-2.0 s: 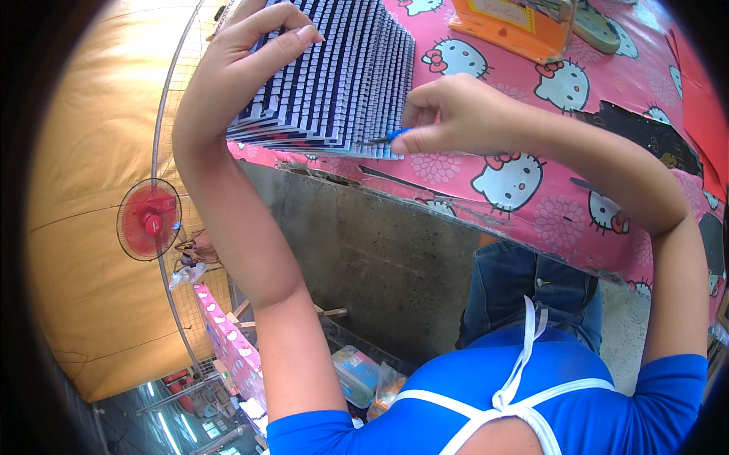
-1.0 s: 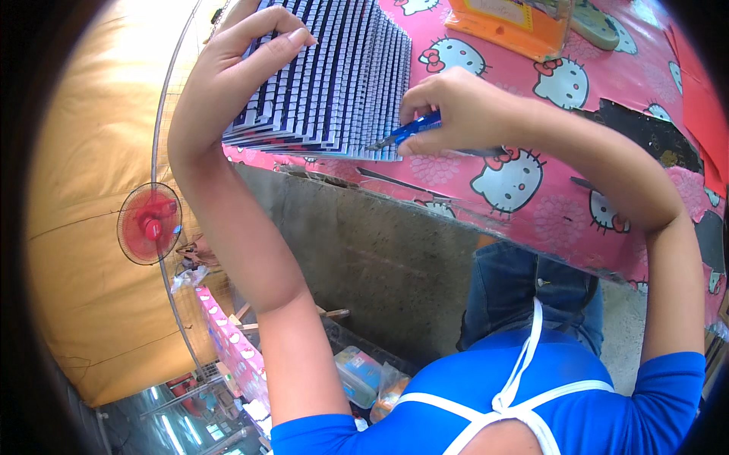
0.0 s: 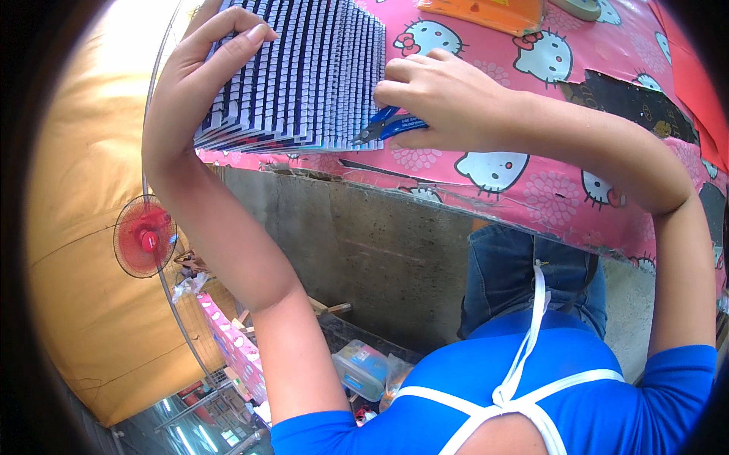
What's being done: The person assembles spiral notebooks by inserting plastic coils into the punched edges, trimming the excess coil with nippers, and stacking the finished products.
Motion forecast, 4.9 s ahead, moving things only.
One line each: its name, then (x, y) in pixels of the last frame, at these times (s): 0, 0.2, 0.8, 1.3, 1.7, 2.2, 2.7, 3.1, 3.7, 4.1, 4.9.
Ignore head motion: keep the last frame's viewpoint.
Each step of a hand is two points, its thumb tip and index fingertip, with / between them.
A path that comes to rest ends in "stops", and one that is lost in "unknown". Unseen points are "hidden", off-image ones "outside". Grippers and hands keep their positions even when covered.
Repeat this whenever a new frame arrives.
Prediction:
blue-handled nippers: (390, 125) (390, 123) (400, 127) (393, 124) (402, 123) (406, 123) (409, 126) (422, 132) (422, 125) (403, 128) (543, 132)
left hand: (256, 36)/(260, 48) (254, 32)/(260, 46) (250, 36)/(260, 45) (252, 34)/(259, 45) (251, 36)/(258, 47) (266, 29)/(269, 39) (252, 37)/(256, 47) (261, 37)/(265, 45) (260, 35)/(267, 45) (241, 47)/(247, 49) (204, 146)/(152, 165)
right hand: (398, 141)/(385, 101) (393, 143)/(401, 118) (411, 137)/(399, 104) (398, 138)/(409, 112) (406, 135)/(412, 110) (413, 130)/(401, 99) (417, 130)/(404, 99) (389, 128)/(432, 126) (400, 134)/(423, 117) (421, 129)/(395, 100) (533, 144)/(535, 101)

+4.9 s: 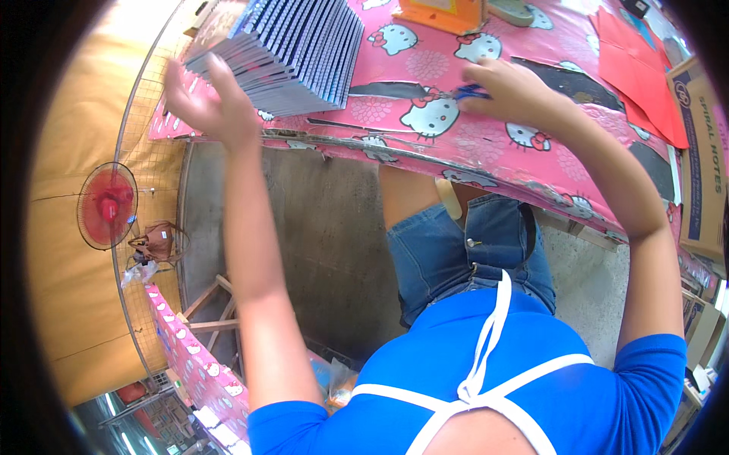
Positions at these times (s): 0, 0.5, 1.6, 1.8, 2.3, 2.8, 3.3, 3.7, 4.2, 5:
blue-handled nippers: (468, 92) (532, 115) (554, 109) (567, 122) (562, 130) (561, 125) (562, 104) stops
stack of purple Glam Girl notebooks: (269, 48) (269, 48) (269, 48) (269, 48) (269, 48) (269, 48) (269, 48) (269, 48) (268, 6) outside
left hand: (215, 66)/(170, 69) (350, 99)/(313, 113) (362, 118)/(335, 120) (377, 135)/(359, 129) (305, 144)/(279, 156) (280, 131)/(267, 138) (279, 129)/(270, 136) (183, 93)/(204, 89) (214, 29)/(248, 42) outside
right hand: (464, 110)/(468, 81) (526, 123)/(536, 98) (557, 120)/(568, 101) (567, 135)/(578, 115) (562, 141)/(575, 120) (560, 143)/(573, 122) (467, 67)/(475, 48) (316, 34)/(312, 69) outside/(345, 43) outside

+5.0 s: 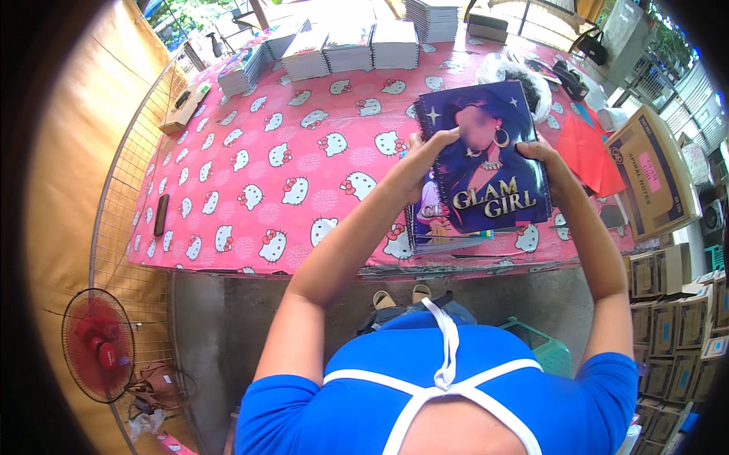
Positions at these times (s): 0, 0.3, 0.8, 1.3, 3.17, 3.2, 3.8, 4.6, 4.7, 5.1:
stack of purple Glam Girl notebooks: (483, 157) (483, 159) (479, 163) (427, 190) (270, 113) (270, 113) (270, 113) (257, 91) (259, 85) (269, 65)
stack of multicoloured green-blue notebooks: (240, 72) (240, 72) (240, 72) (240, 72) (246, 68) (244, 70) (235, 76) (222, 66) stops
left hand: (452, 129)/(452, 141) (453, 130)/(450, 155) (460, 130)/(465, 151) (372, 198)/(387, 154) (242, 93)/(224, 89) (242, 92)/(227, 86) (234, 95)/(219, 93) (228, 103)/(244, 105) (232, 94)/(247, 95) (245, 75)/(256, 75)
right hand: (520, 143)/(511, 130) (513, 145)/(499, 149) (512, 151)/(496, 153) (450, 217)/(477, 145) (270, 66)/(274, 71) (268, 69)/(271, 73) (261, 79)/(261, 80) (278, 81)/(275, 94) (282, 76)/(280, 86) (275, 89)/(287, 87)

